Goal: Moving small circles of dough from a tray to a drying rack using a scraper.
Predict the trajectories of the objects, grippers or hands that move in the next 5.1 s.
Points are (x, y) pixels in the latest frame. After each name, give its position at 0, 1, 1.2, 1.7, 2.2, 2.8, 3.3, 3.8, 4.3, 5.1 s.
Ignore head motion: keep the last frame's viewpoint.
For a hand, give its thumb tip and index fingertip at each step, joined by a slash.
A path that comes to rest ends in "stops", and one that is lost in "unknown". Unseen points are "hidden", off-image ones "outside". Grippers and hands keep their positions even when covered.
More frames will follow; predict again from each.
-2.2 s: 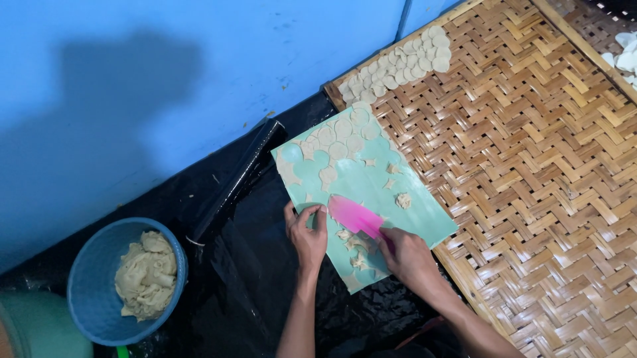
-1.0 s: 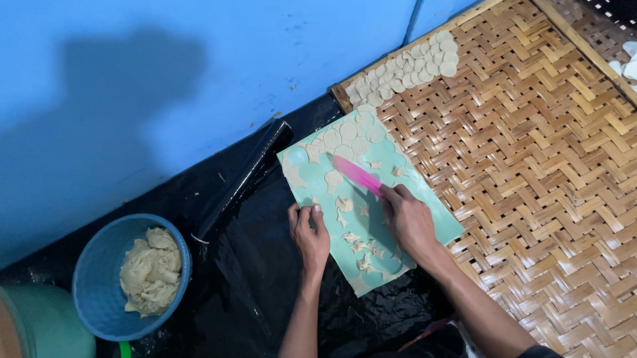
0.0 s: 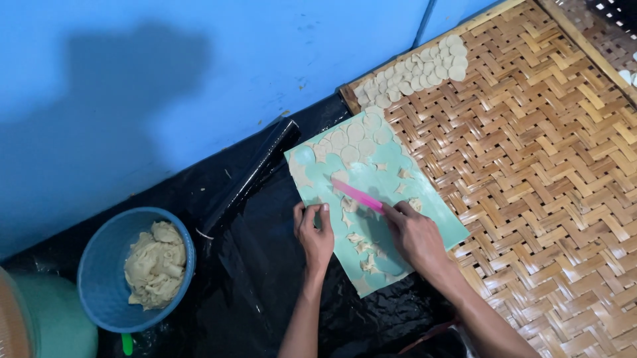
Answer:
pink plastic scraper: (359, 196) (364, 184) (371, 183) (487, 90) (490, 42) (509, 38) (439, 158) (464, 171) (464, 170) (458, 166)
mint green tray sheet: (374, 201) (374, 201) (374, 201) (374, 201) (380, 202) (379, 199) (395, 202) (395, 210) stops
small dough circle: (340, 178) (338, 179) (345, 177) (464, 73) (470, 29) (473, 40) stops
left hand: (325, 207)/(325, 208) (327, 209)/(325, 205) (328, 210)/(327, 207) (325, 210)/(324, 202) (320, 207)/(298, 192) (310, 208)/(317, 195) (328, 180)/(335, 172) (327, 183)/(336, 184) stops
right hand: (389, 217)/(384, 204) (385, 204)/(385, 201) (394, 209)/(391, 203) (489, 116)/(494, 116) (496, 62)/(499, 62) (510, 72)/(513, 58) (458, 195)/(457, 183) (472, 203)/(475, 196) (473, 194)/(475, 198) (469, 192)/(469, 197)

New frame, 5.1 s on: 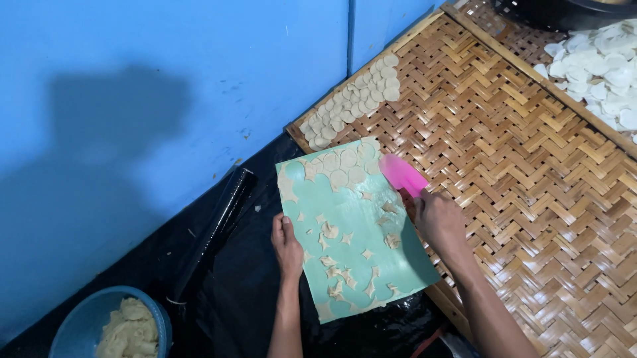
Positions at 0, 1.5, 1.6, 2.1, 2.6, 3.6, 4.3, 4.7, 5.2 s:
pink plastic scraper: (404, 176) (419, 130) (421, 109) (417, 81) (418, 97) (385, 188) (396, 191) (356, 218) (345, 222)
small dough circle: (373, 167) (394, 117) (394, 95) (397, 73) stops
small dough circle: (356, 175) (356, 175) (356, 175) (356, 175) (356, 175) (361, 178) (369, 178) (329, 210) (317, 216)
left hand: (286, 219)/(294, 214) (286, 220)/(294, 215) (286, 219)/(294, 214) (289, 216)/(297, 213) (288, 220)/(295, 216) (289, 222)/(296, 217) (290, 222)/(296, 218) (302, 223)/(299, 209) (308, 226)/(308, 217)
right hand: (418, 199)/(421, 203) (436, 159)/(434, 155) (435, 135)/(433, 133) (423, 97)/(426, 97) (432, 125)/(431, 124) (406, 211)/(408, 202) (418, 221)/(413, 215) (383, 240)/(379, 248) (373, 242)/(367, 241)

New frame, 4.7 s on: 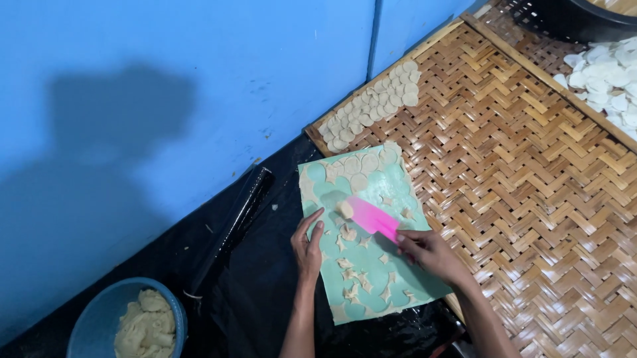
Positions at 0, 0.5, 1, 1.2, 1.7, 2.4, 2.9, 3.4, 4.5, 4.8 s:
pink plastic scraper: (373, 219) (362, 223) (377, 204) (418, 162) (439, 94) (440, 91) (443, 92) (436, 93) (383, 194) (380, 198)
small dough circle: (346, 210) (335, 215) (351, 192) (394, 147) (418, 82) (424, 82) stops
left hand: (320, 222)/(318, 207) (326, 225)/(326, 216) (331, 226)/(328, 224) (330, 225)/(326, 224) (321, 222)/(322, 223) (317, 219)/(319, 217) (318, 219)/(320, 218) (319, 219)/(320, 217) (317, 220)/(310, 204) (317, 221)/(312, 205)
right hand: (400, 242)/(395, 250) (390, 244)/(384, 242) (401, 230)/(392, 226) (436, 189)/(432, 188) (451, 112)/(452, 110) (454, 117)/(456, 102) (454, 118)/(453, 106) (454, 117)/(450, 102) (405, 219)/(405, 209) (404, 224)/(403, 212)

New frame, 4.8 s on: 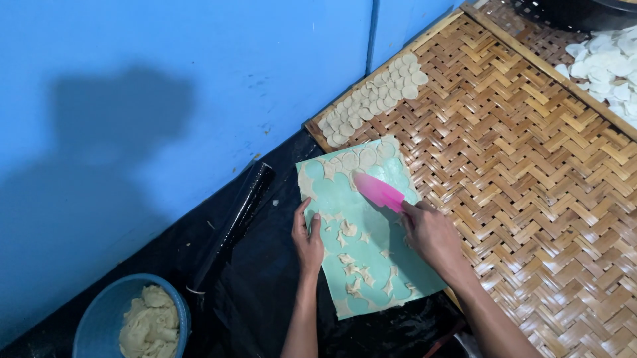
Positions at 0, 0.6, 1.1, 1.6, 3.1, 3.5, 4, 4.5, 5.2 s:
pink plastic scraper: (379, 192) (350, 210) (392, 189) (385, 184) (437, 95) (449, 91) (377, 179) (415, 168) (414, 165)
small dough circle: (357, 177) (357, 177) (357, 177) (357, 177) (420, 85) stops
left hand: (317, 216)/(311, 200) (316, 216)/(311, 200) (316, 216)/(311, 200) (315, 215)/(311, 200) (314, 213)/(296, 193) (313, 213)/(292, 196) (313, 213)/(304, 198) stops
right hand: (403, 217)/(403, 206) (387, 231)/(375, 213) (412, 217)/(411, 207) (405, 210)/(404, 208) (444, 118)/(450, 108) (454, 125)/(461, 108) (400, 206)/(399, 195) (428, 199)/(429, 191) (427, 190)/(428, 195)

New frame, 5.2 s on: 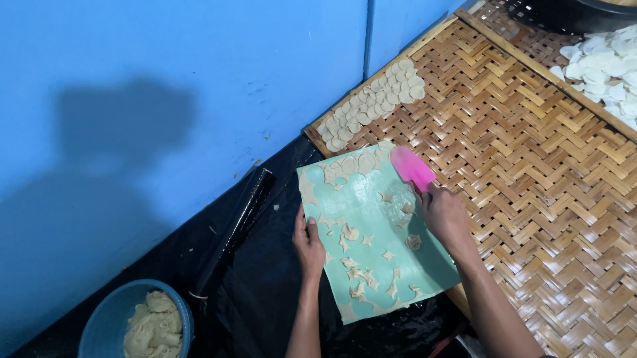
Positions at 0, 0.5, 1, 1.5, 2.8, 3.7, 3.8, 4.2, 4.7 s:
pink plastic scraper: (412, 168) (408, 165) (410, 166) (404, 166) (435, 61) (439, 62) (443, 67) (407, 126) (403, 179)
small dough circle: (384, 155) (384, 155) (384, 155) (379, 153) (415, 48) (413, 59) stops
right hand: (426, 193)/(427, 198) (423, 192)/(422, 187) (424, 192)/(421, 194) (423, 195)/(420, 192) (443, 81)/(438, 86) (444, 88)/(452, 83) (440, 88)/(453, 87) (427, 155)/(427, 146) (426, 208)/(425, 196)

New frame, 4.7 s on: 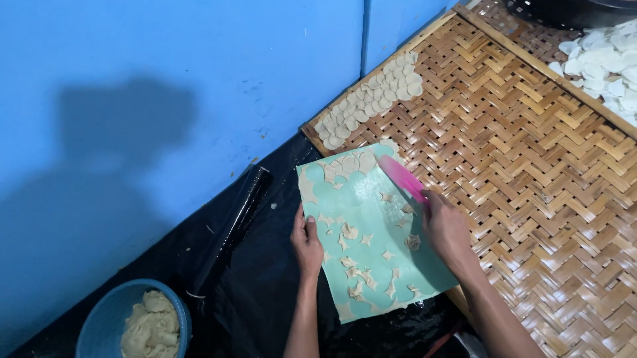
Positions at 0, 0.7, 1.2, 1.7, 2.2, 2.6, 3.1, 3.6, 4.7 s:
pink plastic scraper: (402, 178) (407, 174) (396, 172) (397, 178) (357, 216) (360, 215) (356, 219) (374, 203) (438, 67)
small dough circle: (367, 161) (367, 161) (370, 163) (371, 163) (329, 208) (332, 207) (328, 212) (346, 192) (416, 61)
left hand: (311, 219)/(304, 202) (312, 219)/(305, 202) (311, 220)/(305, 202) (311, 219)/(300, 201) (329, 221)/(324, 214) (326, 224)/(324, 224) (330, 224)/(325, 225) (329, 225)/(322, 228) (325, 218)/(322, 222)
right hand: (425, 207)/(424, 195) (422, 199)/(426, 192) (413, 194)/(413, 188) (418, 206)/(410, 204) (383, 239)/(377, 243) (385, 238)/(378, 240) (381, 241)/(373, 241) (397, 230)/(389, 224) (446, 88)/(450, 83)

